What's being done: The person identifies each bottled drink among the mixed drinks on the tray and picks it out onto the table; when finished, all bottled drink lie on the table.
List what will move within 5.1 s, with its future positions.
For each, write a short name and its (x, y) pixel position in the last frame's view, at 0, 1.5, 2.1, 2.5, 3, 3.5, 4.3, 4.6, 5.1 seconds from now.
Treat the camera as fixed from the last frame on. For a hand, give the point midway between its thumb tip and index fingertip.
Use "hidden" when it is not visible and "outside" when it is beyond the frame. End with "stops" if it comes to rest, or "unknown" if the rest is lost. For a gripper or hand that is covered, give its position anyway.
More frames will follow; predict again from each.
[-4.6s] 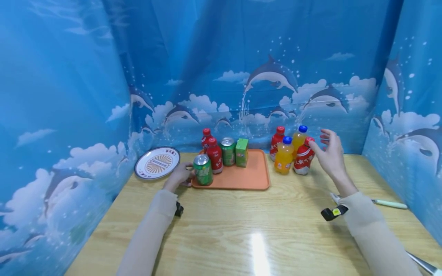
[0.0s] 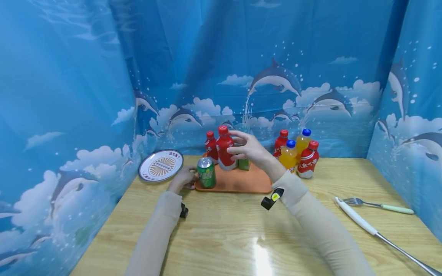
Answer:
red-labeled bottle with red cap: (226, 148) (265, 155) (284, 160) (288, 165) (287, 169) (286, 173) stops
right hand: (227, 140) (270, 143) (285, 150) (290, 155) (288, 161) (288, 165) (290, 146) (268, 146) (233, 148)

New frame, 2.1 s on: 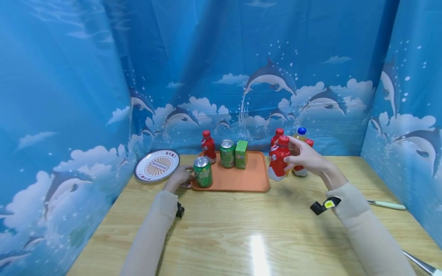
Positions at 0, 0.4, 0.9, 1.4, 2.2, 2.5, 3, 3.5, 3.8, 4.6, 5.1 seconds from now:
red-labeled bottle with red cap: (280, 159) (283, 163) (282, 167) (282, 171) stops
right hand: (281, 148) (285, 153) (284, 159) (283, 163) (285, 145) (264, 145) (230, 147) (219, 143) (212, 142) (207, 141) (207, 142)

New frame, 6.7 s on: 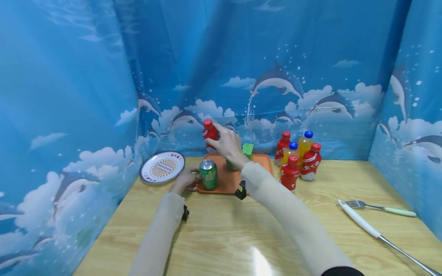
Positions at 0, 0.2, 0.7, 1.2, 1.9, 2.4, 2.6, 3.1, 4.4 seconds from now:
red-labeled bottle with red cap: (211, 136) (211, 135) (213, 137) (216, 143) (228, 157) (247, 157) (257, 159) (292, 167) (316, 177)
right hand: (208, 131) (208, 129) (211, 130) (217, 135) (229, 147) (247, 145) (260, 146) (293, 155) (319, 170)

